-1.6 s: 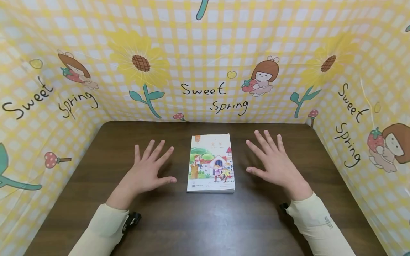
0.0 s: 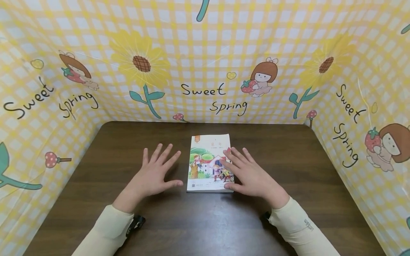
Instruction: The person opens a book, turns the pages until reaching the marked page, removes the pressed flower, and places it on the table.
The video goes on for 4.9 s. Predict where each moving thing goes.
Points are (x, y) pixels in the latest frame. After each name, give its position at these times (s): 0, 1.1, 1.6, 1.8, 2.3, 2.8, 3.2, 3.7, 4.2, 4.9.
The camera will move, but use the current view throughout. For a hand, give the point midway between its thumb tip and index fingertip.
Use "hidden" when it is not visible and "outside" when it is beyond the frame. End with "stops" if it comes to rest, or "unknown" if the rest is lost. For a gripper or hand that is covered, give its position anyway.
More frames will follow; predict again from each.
illustrated paperback book: (211, 162) (211, 162) (211, 163) (211, 163) (211, 162) (211, 162) (206, 162) (194, 163) stops
right hand: (216, 171) (215, 182) (219, 183) (219, 181) (226, 169) (228, 167) (227, 168) (225, 172) (221, 175) (218, 182)

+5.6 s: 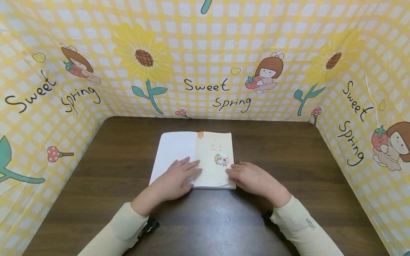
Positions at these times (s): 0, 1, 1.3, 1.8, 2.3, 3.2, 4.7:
left hand: (191, 177) (194, 178) (191, 163) (188, 164) (185, 168) (187, 174) (193, 178)
right hand: (223, 176) (224, 169) (226, 162) (226, 162) (224, 166) (219, 178) (224, 165)

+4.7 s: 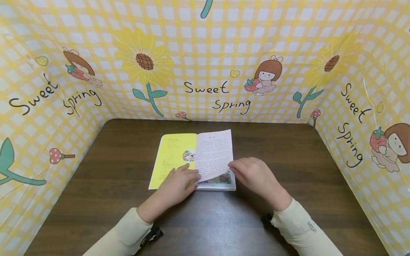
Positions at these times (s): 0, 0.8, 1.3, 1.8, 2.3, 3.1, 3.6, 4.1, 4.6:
left hand: (193, 179) (183, 165) (182, 174) (183, 176) (186, 178) (193, 183) (192, 171) (186, 167) (184, 174)
right hand: (223, 167) (224, 167) (221, 173) (218, 181) (223, 182) (221, 169) (224, 161) (224, 160) (221, 170)

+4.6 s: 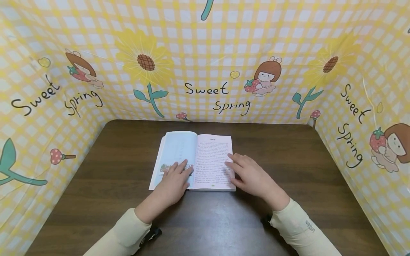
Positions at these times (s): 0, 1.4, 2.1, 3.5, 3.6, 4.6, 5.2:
left hand: (185, 174) (192, 180) (193, 181) (180, 172) (180, 173) unknown
right hand: (221, 170) (227, 178) (221, 171) (224, 166) (224, 167) (220, 182) (227, 183)

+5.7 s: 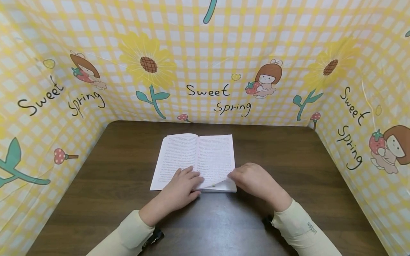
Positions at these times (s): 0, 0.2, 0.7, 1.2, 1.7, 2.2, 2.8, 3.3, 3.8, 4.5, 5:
left hand: (196, 185) (195, 184) (194, 180) (191, 165) (188, 167) (178, 168) (178, 175) (180, 177) (184, 178) (195, 185) (193, 175)
right hand: (226, 177) (223, 174) (223, 166) (226, 161) (224, 165) (223, 172) (221, 179) (220, 183) (223, 184) (223, 176) (223, 168)

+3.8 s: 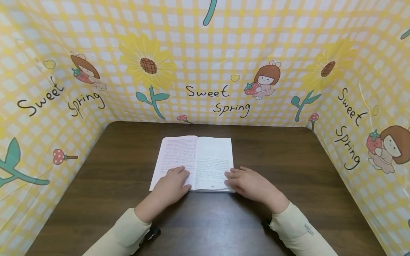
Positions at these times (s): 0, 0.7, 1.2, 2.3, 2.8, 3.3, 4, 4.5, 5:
left hand: (183, 179) (194, 186) (193, 175) (186, 169) (186, 174) (185, 176) (191, 179) (193, 183) (193, 171)
right hand: (222, 185) (222, 176) (222, 168) (221, 176) (221, 181) (221, 184) (226, 178) (221, 174) (225, 167)

